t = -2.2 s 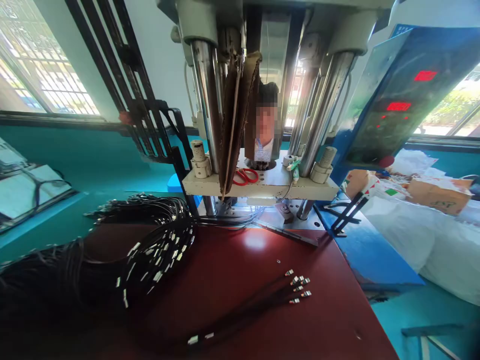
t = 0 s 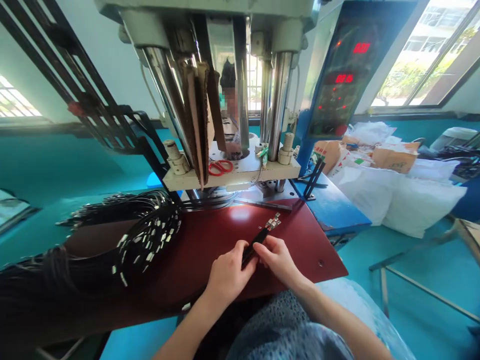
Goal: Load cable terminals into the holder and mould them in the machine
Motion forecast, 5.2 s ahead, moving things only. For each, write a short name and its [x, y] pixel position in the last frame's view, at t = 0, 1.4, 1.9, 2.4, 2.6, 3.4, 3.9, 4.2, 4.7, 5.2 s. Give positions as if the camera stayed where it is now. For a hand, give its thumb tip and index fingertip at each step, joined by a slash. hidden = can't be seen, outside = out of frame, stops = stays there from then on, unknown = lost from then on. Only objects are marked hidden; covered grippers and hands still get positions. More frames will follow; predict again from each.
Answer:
bunch of black cables with metal terminals: [249, 252] [257, 254] [258, 256] [243, 254] [243, 257] [256, 256] [249, 247] stops
slotted metal holder bar: [265, 204] [265, 204] [265, 204] [261, 208] [265, 217] [262, 231] [268, 230] [265, 232] [263, 232] [260, 234]
left hand: [251, 255]/[248, 251] [266, 251]/[265, 257] [275, 243]/[273, 249] [256, 239]/[253, 241] [252, 235]/[252, 240] [266, 256]/[266, 261] [260, 240]/[257, 248] [265, 248]/[262, 251] [264, 246]/[261, 251] [259, 237]/[259, 244]
right hand: [253, 242]/[258, 252] [264, 222]/[254, 224] [258, 227]/[249, 224] [279, 219]/[276, 215] [276, 233]/[275, 233] [269, 240]/[262, 249] [274, 240]/[265, 241] [273, 241]/[265, 233] [271, 241]/[264, 233] [268, 244]/[262, 235]

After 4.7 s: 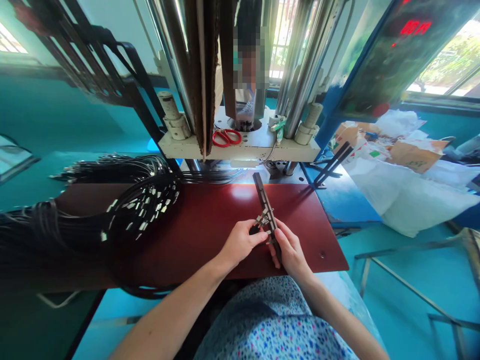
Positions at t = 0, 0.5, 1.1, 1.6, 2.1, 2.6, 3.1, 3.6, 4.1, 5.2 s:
bunch of black cables with metal terminals: [253, 232] [250, 233] [252, 235] [251, 236] [250, 242] [249, 245] [245, 245] [245, 247] [242, 247] [238, 249]
slotted metal holder bar: [269, 217] [264, 218] [267, 216] [263, 218] [267, 216] [264, 216] [263, 219] [262, 220] [260, 221] [257, 224]
left hand: [268, 233]/[263, 237] [263, 222]/[262, 229] [266, 227]/[267, 230] [266, 227]/[264, 234] [258, 218]/[254, 220] [261, 219]/[263, 226] [248, 212]/[251, 215] [255, 211]/[253, 219] [239, 202]/[239, 210] [246, 208]/[242, 220]
right hand: [276, 228]/[268, 218] [272, 230]/[265, 219] [275, 230]/[268, 219] [272, 231]/[265, 220] [276, 230]/[269, 219] [274, 231]/[267, 221] [273, 231]/[265, 221] [273, 232]/[265, 222] [271, 233]/[263, 223] [270, 235]/[261, 226]

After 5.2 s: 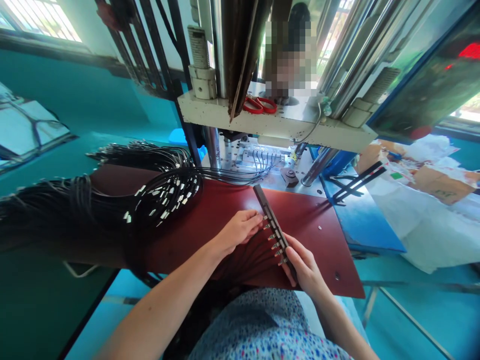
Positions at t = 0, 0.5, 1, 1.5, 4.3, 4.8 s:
bunch of black cables with metal terminals: [253, 255] [254, 255] [250, 255] [250, 249] [253, 243] [253, 243]
bunch of black cables with moulded plugs: [236, 178] [236, 178] [236, 178] [236, 178] [240, 171] [258, 178]
left hand: [266, 214]/[260, 225] [254, 209]/[250, 212] [261, 213]/[255, 219] [263, 208]/[260, 216] [247, 181]/[252, 179] [269, 189]/[269, 197]

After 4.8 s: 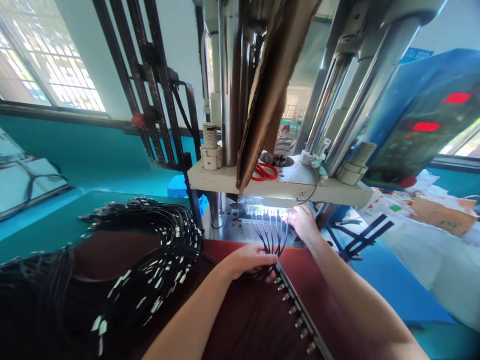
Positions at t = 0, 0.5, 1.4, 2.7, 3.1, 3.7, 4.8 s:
bunch of black cables with metal terminals: [266, 320] [266, 320] [266, 320] [266, 320] [266, 320] [258, 355] [280, 235]
slotted metal holder bar: [302, 311] [302, 311] [302, 311] [297, 310] [294, 310] [291, 298] hidden
bunch of black cables with moulded plugs: [269, 254] [276, 281] [287, 339] hidden hidden hidden hidden
metal holder bar with plastic runner: [264, 209] [268, 230] [323, 264] [319, 275] stops
left hand: [278, 256]/[278, 262] [292, 275]/[295, 279] [306, 346]/[313, 348] unknown
right hand: [291, 203]/[290, 205] [306, 229]/[301, 231] [361, 279]/[357, 274] outside/[321, 345] outside/[320, 350] [333, 359]/[325, 350] unknown

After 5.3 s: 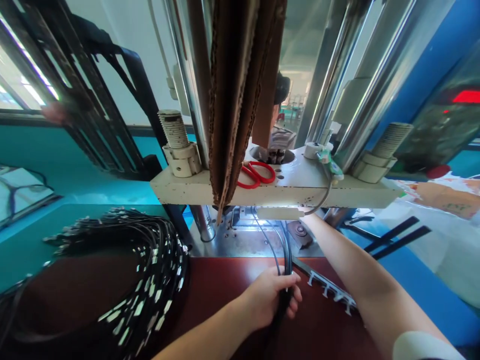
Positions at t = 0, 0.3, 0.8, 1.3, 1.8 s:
left hand: [300, 277]/[298, 278] [263, 242]/[259, 228] [257, 230]/[264, 220] [255, 230]/[268, 219] [259, 226]/[273, 213]

